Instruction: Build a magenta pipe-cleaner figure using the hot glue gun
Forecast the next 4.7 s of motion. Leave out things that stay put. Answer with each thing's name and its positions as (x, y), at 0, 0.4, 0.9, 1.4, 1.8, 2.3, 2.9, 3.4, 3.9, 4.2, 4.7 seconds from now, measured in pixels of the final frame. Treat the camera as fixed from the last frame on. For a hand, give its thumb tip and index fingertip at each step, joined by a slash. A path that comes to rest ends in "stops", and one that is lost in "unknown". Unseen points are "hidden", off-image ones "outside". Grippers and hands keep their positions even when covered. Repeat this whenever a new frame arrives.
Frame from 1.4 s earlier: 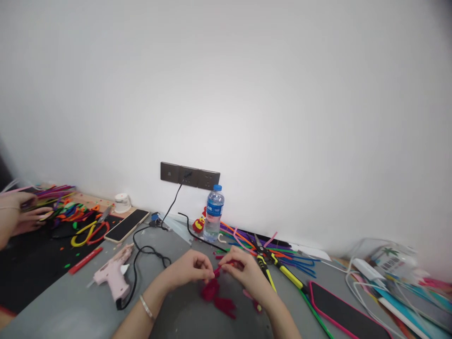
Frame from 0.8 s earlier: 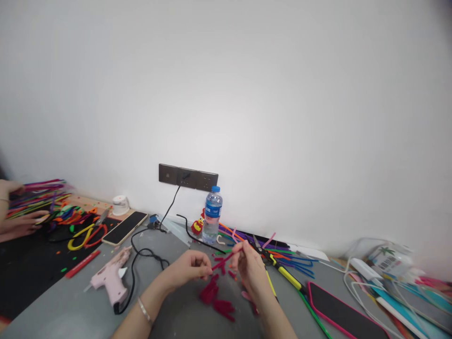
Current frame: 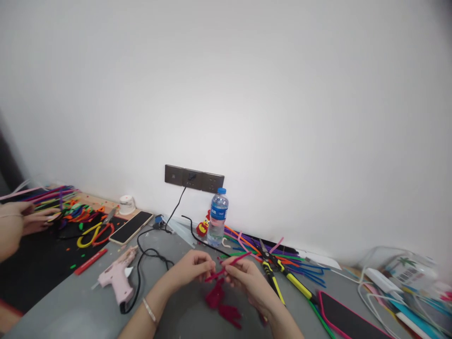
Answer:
magenta pipe cleaner: (226, 268) (228, 272) (229, 272) (229, 274) (228, 275) (228, 273) (228, 261) (230, 259) stops
left hand: (218, 263)/(214, 276) (219, 269)/(216, 276) (221, 276)/(217, 279) (221, 282)/(219, 284) (221, 281)/(218, 284) (223, 285)/(220, 287) (222, 273)/(215, 281) (220, 256)/(211, 267) (218, 250)/(210, 264) (220, 253)/(213, 265) (224, 259)/(218, 267)
right hand: (225, 265)/(223, 267) (223, 275)/(226, 275) (223, 275)/(227, 273) (222, 279)/(227, 275) (223, 278)/(227, 274) (222, 277)/(227, 273) (222, 262)/(226, 264) (222, 257)/(224, 250) (221, 257)/(224, 259) stops

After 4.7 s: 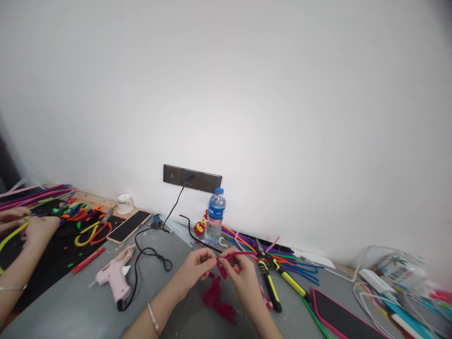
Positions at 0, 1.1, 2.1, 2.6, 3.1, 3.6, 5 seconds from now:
magenta pipe cleaner: (228, 256) (225, 258) (230, 255) (221, 267) (218, 263) (215, 259) (218, 263)
left hand: (220, 258)/(214, 266) (217, 261)/(216, 259) (214, 255)/(219, 256) (223, 282)/(217, 283) (221, 266)/(211, 268) (214, 252)/(205, 261) (218, 265)/(217, 268)
right hand: (220, 257)/(220, 259) (219, 256)/(221, 260) (226, 256)/(225, 261) (219, 267)/(217, 274) (219, 261)/(219, 265) (211, 262)/(210, 255) (218, 266)/(219, 261)

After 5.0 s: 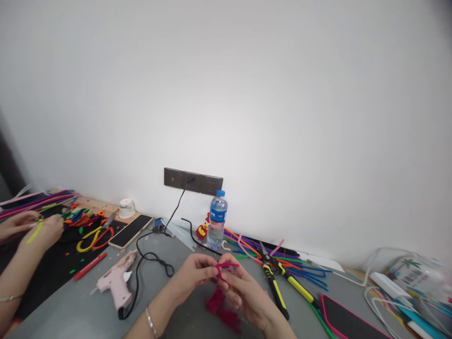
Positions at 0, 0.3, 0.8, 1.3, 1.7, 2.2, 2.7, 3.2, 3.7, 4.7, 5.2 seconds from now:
left hand: (220, 270)/(220, 273) (220, 269)/(215, 274) (218, 262)/(213, 270) (216, 255)/(213, 262) (218, 265)/(221, 264) (220, 263)/(219, 268) (225, 272)/(218, 285) (225, 273)/(219, 283) (224, 274)/(219, 285) (218, 263)/(215, 268) (218, 259)/(214, 261)
right hand: (221, 271)/(222, 266) (222, 267)/(217, 263) (220, 266)/(219, 272) (221, 261)/(221, 268) (224, 259)/(226, 268) (228, 257)/(227, 262) (224, 267)/(224, 275) (221, 269)/(222, 268) (220, 269)/(221, 269) (221, 267)/(218, 276) (217, 269)/(215, 269)

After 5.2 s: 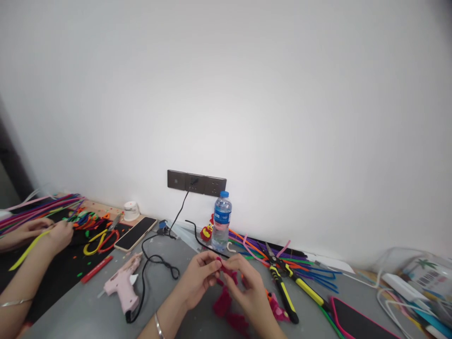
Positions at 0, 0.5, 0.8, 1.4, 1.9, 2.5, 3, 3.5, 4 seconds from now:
magenta pipe cleaner: (223, 269) (226, 269) (226, 269) (228, 272) (236, 260) (244, 254) (239, 256) (236, 263) (234, 264)
magenta pipe-cleaner figure body: (222, 304) (222, 304) (222, 304) (222, 304) (222, 304) (223, 301) (223, 286) (224, 265) (226, 266)
left hand: (224, 262)/(220, 264) (226, 271)/(226, 269) (225, 270)/(227, 272) (226, 272)/(228, 278) (231, 336)/(222, 291) (221, 328)/(222, 293) (214, 294)/(225, 286) (222, 266)/(223, 260) (225, 267)/(222, 257)
right hand: (224, 272)/(222, 272) (230, 266)/(229, 271) (227, 269)/(228, 274) (229, 271)/(229, 278) (241, 260)/(241, 267) (247, 256)/(247, 262) (241, 258)/(242, 264) (236, 263)/(239, 269) (235, 265)/(237, 273)

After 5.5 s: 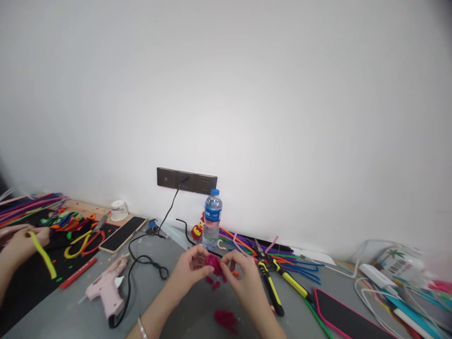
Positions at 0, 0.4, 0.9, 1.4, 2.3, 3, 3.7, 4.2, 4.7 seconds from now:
magenta pipe-cleaner figure body: (213, 263) (212, 263) (208, 257) (207, 254) (212, 257) (218, 254) (214, 257) stops
left hand: (215, 268)/(209, 260) (215, 269)/(207, 261) (212, 263)/(205, 257) (207, 259)/(204, 255) (207, 262)/(204, 258) (210, 262)/(211, 245) (212, 262)/(210, 249) (212, 263)/(209, 249) (211, 260)/(208, 253)
right hand: (223, 263)/(222, 270) (224, 262)/(222, 268) (224, 264)/(215, 262) (221, 265)/(211, 258) (232, 254)/(226, 245) (225, 258)/(221, 251) (221, 264)/(218, 257) (220, 265)/(219, 251) (220, 265)/(217, 253)

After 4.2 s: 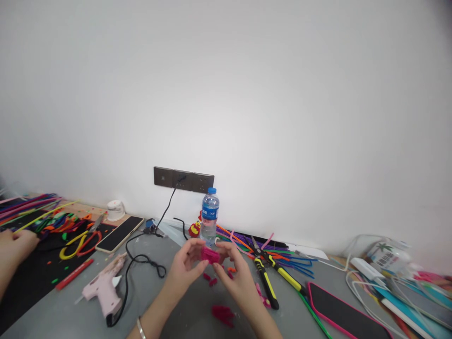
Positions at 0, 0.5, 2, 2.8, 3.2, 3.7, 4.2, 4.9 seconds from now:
right hand: (216, 263)/(215, 248) (217, 262)/(213, 250) (216, 264)/(214, 259) (216, 263)/(214, 259) (216, 263)/(214, 258) (216, 263)/(214, 258) (222, 257)/(220, 254) (220, 260)/(217, 263)

